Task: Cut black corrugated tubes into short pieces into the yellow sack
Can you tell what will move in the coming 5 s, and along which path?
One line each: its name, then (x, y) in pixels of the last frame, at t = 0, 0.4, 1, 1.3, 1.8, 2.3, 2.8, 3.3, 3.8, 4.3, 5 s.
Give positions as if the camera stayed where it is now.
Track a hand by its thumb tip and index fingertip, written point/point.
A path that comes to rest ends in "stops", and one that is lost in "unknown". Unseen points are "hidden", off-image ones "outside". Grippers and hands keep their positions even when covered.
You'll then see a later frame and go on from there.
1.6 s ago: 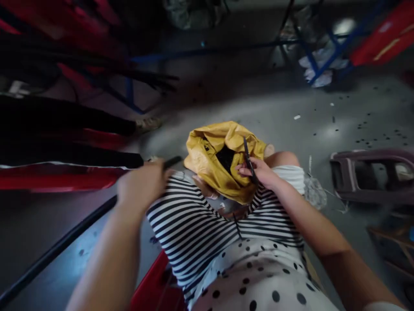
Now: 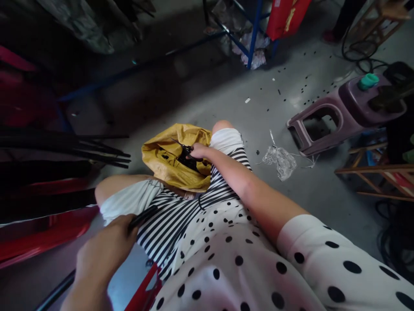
black corrugated tube: (71, 278) (101, 234) (129, 191) (139, 186) (137, 183) (140, 182) (142, 182) (143, 182) (143, 182) (146, 182) (159, 185)
black scissors: hidden (188, 147) (182, 155) (182, 152) (187, 151) (187, 160) (186, 162) (186, 161) (185, 161) (186, 162) (195, 168)

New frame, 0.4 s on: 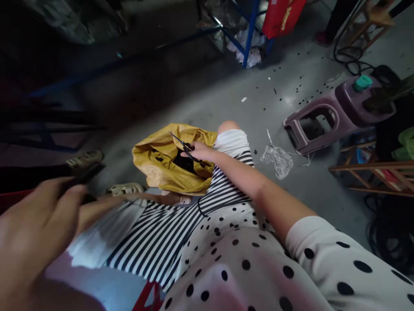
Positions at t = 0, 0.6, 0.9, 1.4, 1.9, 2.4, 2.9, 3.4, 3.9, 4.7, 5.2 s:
black corrugated tube: (92, 248) (122, 197) (133, 191) (131, 188) (134, 187) (136, 186) (137, 186) (137, 186) (140, 186) (154, 189) (154, 189)
black scissors: (186, 148) (181, 157) (181, 153) (186, 152) (186, 162) (186, 163) (185, 163) (184, 163) (185, 164) (193, 170) (194, 171)
right hand: (178, 157)/(188, 153) (171, 167)/(180, 160) (169, 164)/(180, 157) (175, 154)/(187, 159) (174, 165)/(189, 167) (173, 167)/(188, 168) (172, 166)/(189, 168) (172, 167)/(188, 168) (173, 168)/(191, 170) (182, 169)/(198, 173) (184, 174)/(200, 176)

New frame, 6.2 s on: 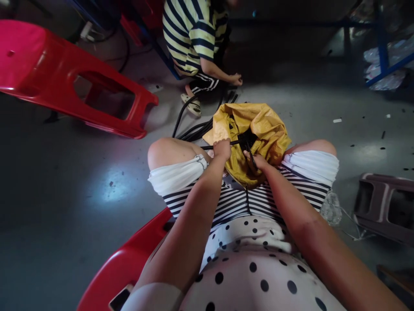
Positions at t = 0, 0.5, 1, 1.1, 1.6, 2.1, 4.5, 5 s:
left hand: (231, 146)/(230, 144) (236, 145)/(236, 143) (236, 147)/(237, 144) (236, 147)/(236, 146) (234, 150)/(234, 149) (235, 140)/(235, 139) (233, 136)/(234, 134) (237, 140)/(239, 138)

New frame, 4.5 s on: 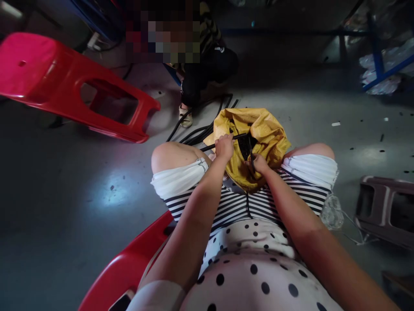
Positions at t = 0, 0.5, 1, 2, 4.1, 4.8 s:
black corrugated tube: (211, 147) (213, 150) (214, 154) stops
left hand: (234, 141)/(234, 138) (237, 144)/(239, 142) (236, 152)/(237, 151) (238, 153)/(239, 152) (236, 153)/(236, 152) (235, 154)/(236, 153)

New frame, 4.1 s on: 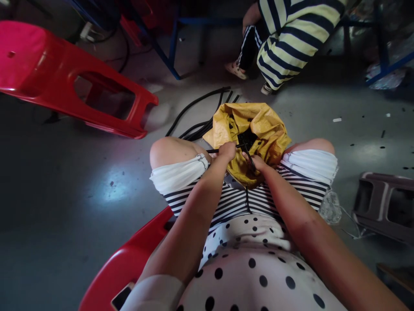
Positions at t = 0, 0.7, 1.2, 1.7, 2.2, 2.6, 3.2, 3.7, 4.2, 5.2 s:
right hand: (242, 153)/(246, 163) (242, 155)/(248, 165) (241, 158)/(248, 166) (242, 157)/(248, 167) (241, 159)/(249, 165) (242, 155)/(248, 162) (241, 154)/(247, 161) (240, 153)/(246, 162) (240, 153)/(246, 164) (248, 148)/(250, 156)

